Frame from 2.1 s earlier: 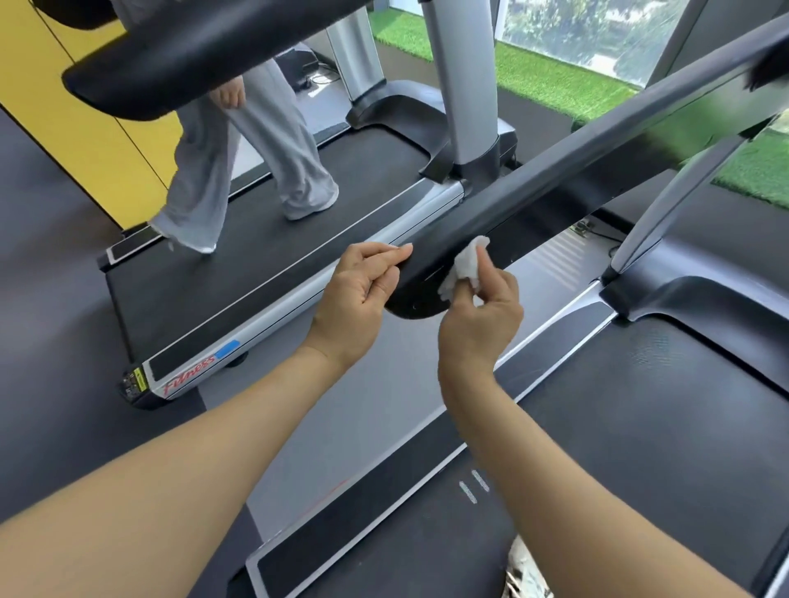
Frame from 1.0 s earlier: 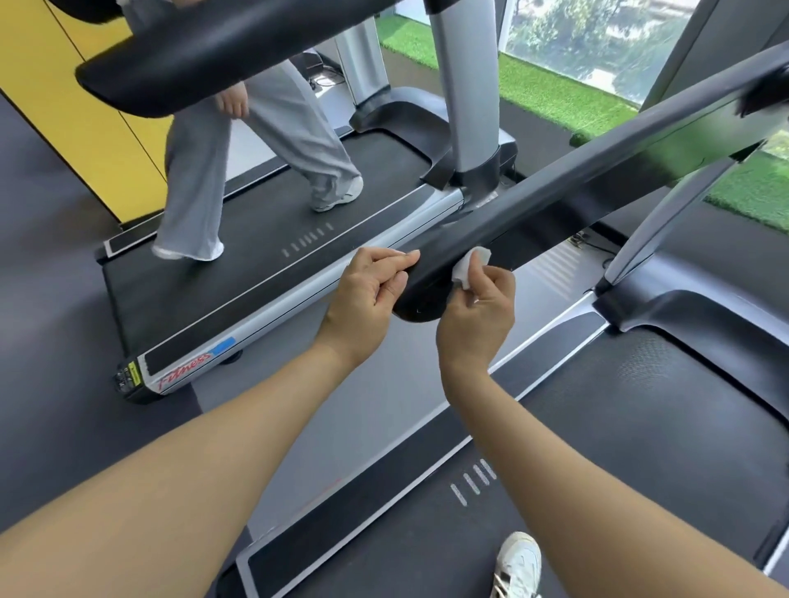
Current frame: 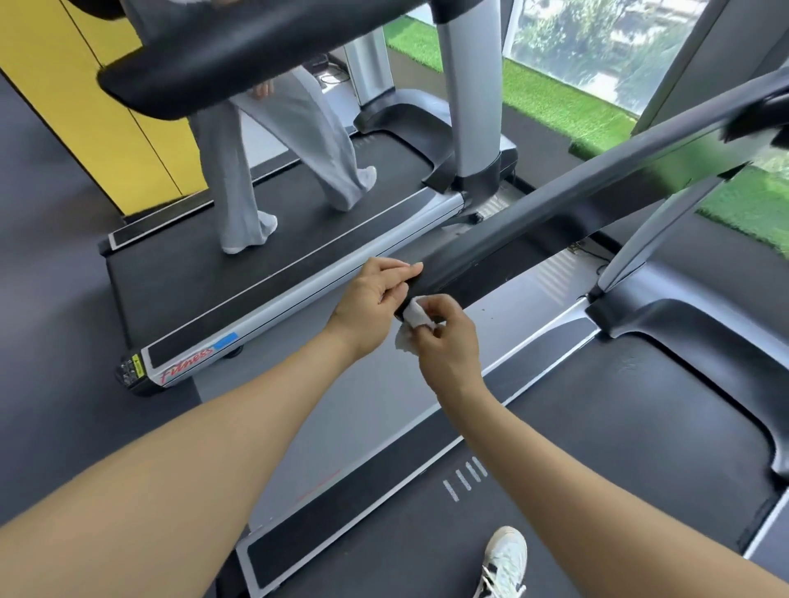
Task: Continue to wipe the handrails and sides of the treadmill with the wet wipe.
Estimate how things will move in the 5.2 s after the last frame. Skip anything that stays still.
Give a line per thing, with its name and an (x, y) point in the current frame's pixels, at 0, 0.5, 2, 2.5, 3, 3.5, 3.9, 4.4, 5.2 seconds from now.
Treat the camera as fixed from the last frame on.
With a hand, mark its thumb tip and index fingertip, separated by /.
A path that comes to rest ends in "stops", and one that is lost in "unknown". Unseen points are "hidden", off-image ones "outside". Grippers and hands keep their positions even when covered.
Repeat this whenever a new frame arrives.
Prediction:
white wet wipe: (413, 323) (624, 174) (756, 81) (702, 102) (666, 124) (713, 103) (631, 143) (529, 191) (614, 155)
left hand: (401, 284)/(420, 266) (491, 180)/(497, 169) (661, 139)/(652, 126) (664, 137)/(653, 124) (662, 137)/(651, 125) (657, 135)/(651, 123) (568, 175)/(563, 166) (493, 230)/(492, 217) (563, 176)/(551, 170)
right hand: (423, 324)/(409, 308) (637, 156)/(618, 167) (753, 88)/(726, 96) (719, 110)/(698, 117) (681, 113)/(668, 125) (711, 110)/(679, 107) (625, 154)/(595, 152) (516, 209)/(492, 203) (626, 152)/(600, 153)

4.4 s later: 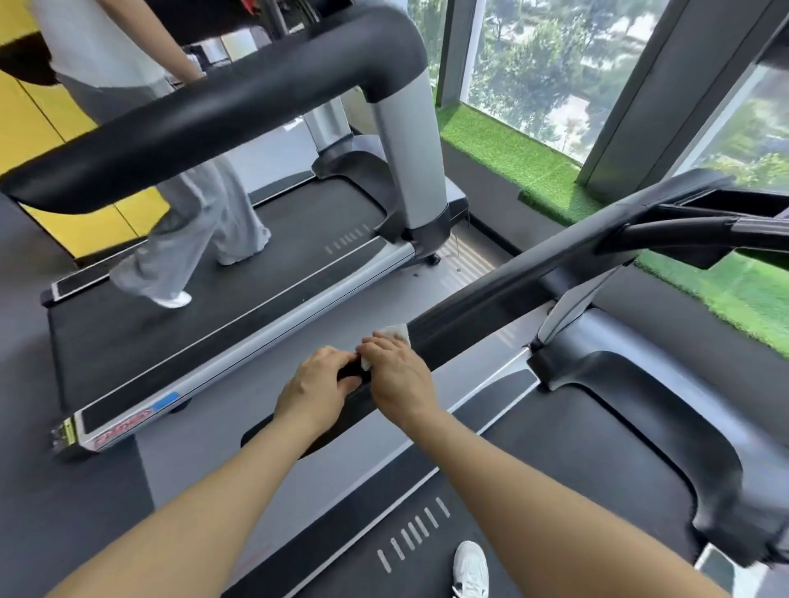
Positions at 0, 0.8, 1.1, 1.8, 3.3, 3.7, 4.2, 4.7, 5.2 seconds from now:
white wet wipe: (387, 337) (475, 291) (555, 241) (539, 249) (425, 316) (536, 220) (564, 227) (388, 333) (491, 251)
left hand: (354, 374)/(359, 355) (425, 315)/(420, 303) (495, 295)/(488, 271) (489, 301)/(489, 273) (394, 359)/(395, 334) (457, 321)/(449, 294) (463, 310)/(465, 287) (388, 357)/(384, 335) (432, 338)/(415, 306)
right hand: (371, 358)/(356, 345) (484, 291)/(465, 286) (574, 250)/(561, 249) (560, 261)/(543, 262) (402, 351)/(397, 344) (560, 231)/(529, 204) (578, 228)/(556, 230) (395, 330)/(387, 329) (507, 240)/(498, 237)

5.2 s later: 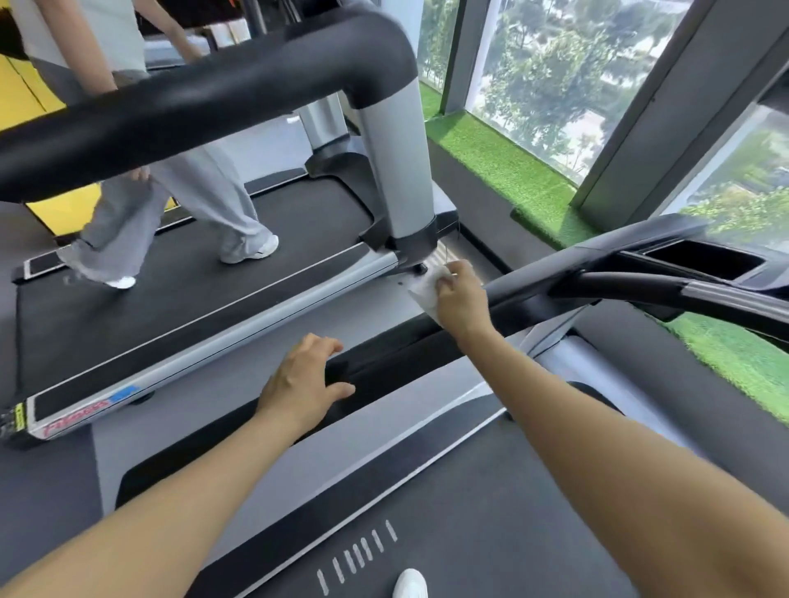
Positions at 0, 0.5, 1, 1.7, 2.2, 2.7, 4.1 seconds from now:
white wet wipe: (428, 290) (483, 295) (321, 372) (408, 318) (466, 282) (355, 348) (265, 402)
left hand: (351, 380)/(339, 343) (353, 378)/(350, 346) (261, 426)/(260, 391) (187, 465)/(196, 431) (184, 467)/(195, 432) (187, 465)/(196, 429) (269, 392)/(267, 391)
right hand: (444, 281)/(438, 275) (498, 292)/(476, 274) (342, 376)/(320, 369) (264, 415)/(248, 392) (486, 298)/(468, 277) (378, 361)/(354, 335) (262, 387)/(268, 389)

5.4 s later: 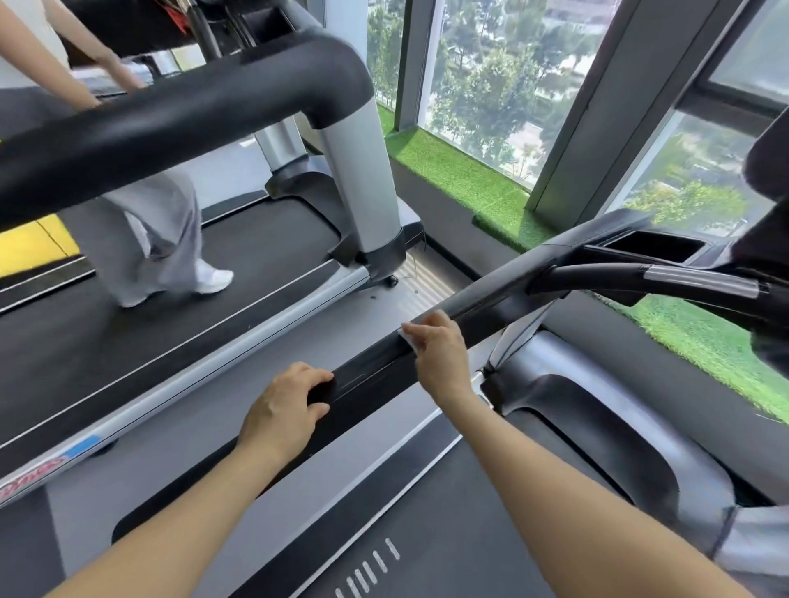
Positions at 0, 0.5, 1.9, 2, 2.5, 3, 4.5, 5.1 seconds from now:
white wet wipe: (409, 338) (290, 411) (93, 570) (150, 506) (468, 323) (513, 274) (93, 554) (140, 500)
left hand: (324, 401)/(331, 371) (227, 464)/(238, 433) (82, 564)/(88, 520) (102, 542)/(114, 500) (397, 361)/(397, 338) (422, 339)/(423, 316) (92, 580)/(104, 539) (113, 550)/(131, 513)
right hand: (406, 327)/(402, 321) (297, 406)/(287, 405) (111, 555)/(99, 535) (166, 497)/(161, 477) (471, 308)/(480, 320) (529, 280)/(518, 271) (103, 563)/(103, 550) (131, 534)/(143, 510)

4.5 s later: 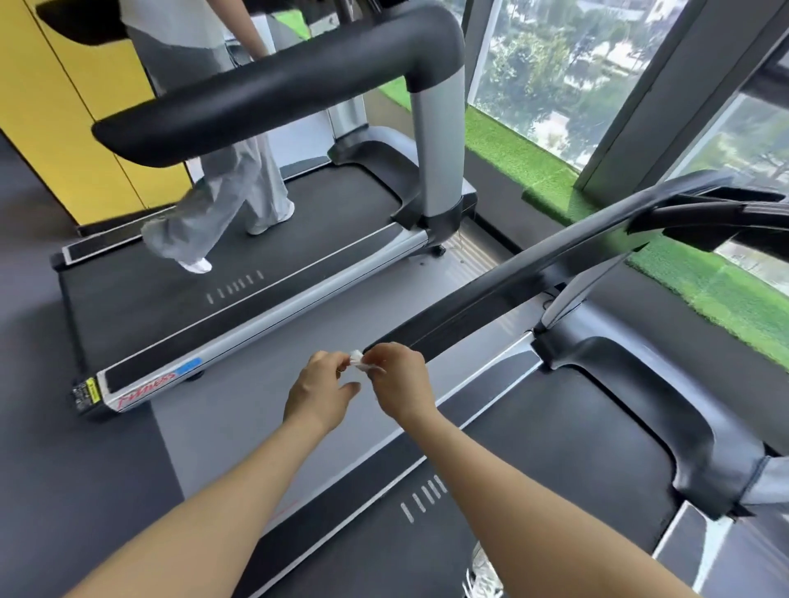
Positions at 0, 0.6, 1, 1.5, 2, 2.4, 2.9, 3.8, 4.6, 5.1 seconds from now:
white wet wipe: (359, 361) (381, 333) (471, 250) (478, 270) (365, 343) (356, 356) (355, 315) (429, 228) (453, 192) (525, 186)
left hand: (353, 381)/(351, 360) (364, 364)/(368, 346) (417, 304)/(416, 288) (405, 316)/(403, 309) (357, 364)/(362, 350) (338, 386)/(340, 375) (326, 352)/(330, 343) (407, 231)/(408, 223) (451, 195)/(455, 187) (530, 177)/(518, 181)
right hand: (368, 366)/(362, 361) (380, 352)/(380, 341) (484, 248)/(470, 244) (488, 264)/(485, 266) (374, 350)/(372, 341) (366, 353)/(356, 351) (371, 312)/(365, 311) (442, 225)/(442, 230) (459, 196)/(458, 196) (541, 177)/(538, 180)

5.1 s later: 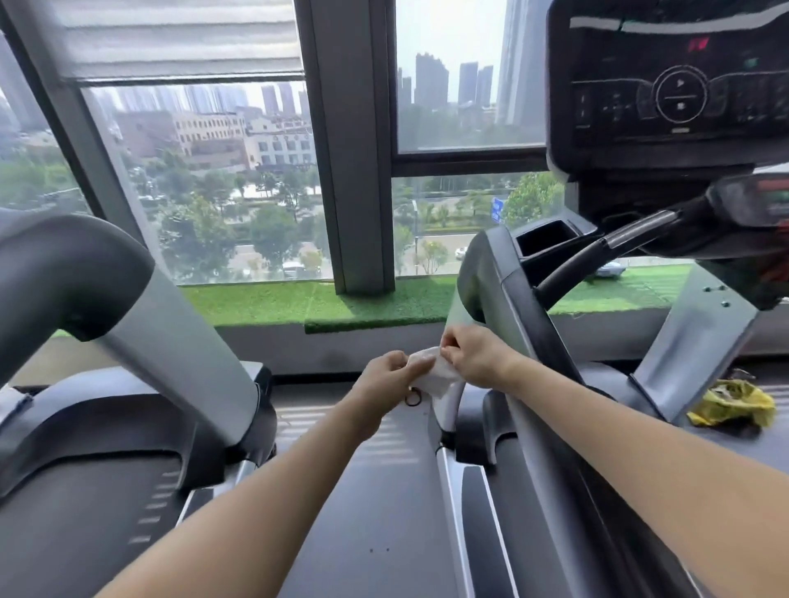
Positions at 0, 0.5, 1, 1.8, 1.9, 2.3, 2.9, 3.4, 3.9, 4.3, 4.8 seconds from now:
white wet wipe: (435, 371) (459, 324) (464, 304) (458, 325) (453, 320) (491, 315) (534, 391) (598, 570) (473, 352) (490, 339) (540, 423)
left hand: (436, 358)/(418, 371) (465, 327)/(474, 318) (467, 297)/(468, 293) (455, 315)/(456, 315) (452, 315)/(448, 315) (500, 313)/(496, 313) (545, 392)/(544, 389) (626, 588)/(624, 590) (488, 341)/(480, 352) (503, 333)/(499, 337) (560, 424)/(557, 420)
right hand: (440, 345)/(441, 351) (481, 307)/(474, 311) (471, 296)/(470, 306) (480, 315)/(467, 309) (502, 314)/(486, 309) (544, 330)/(523, 325) (609, 425)/(587, 405) (661, 564)/(623, 520) (572, 391)/(549, 382) (548, 333)/(533, 330) (608, 426)/(583, 413)

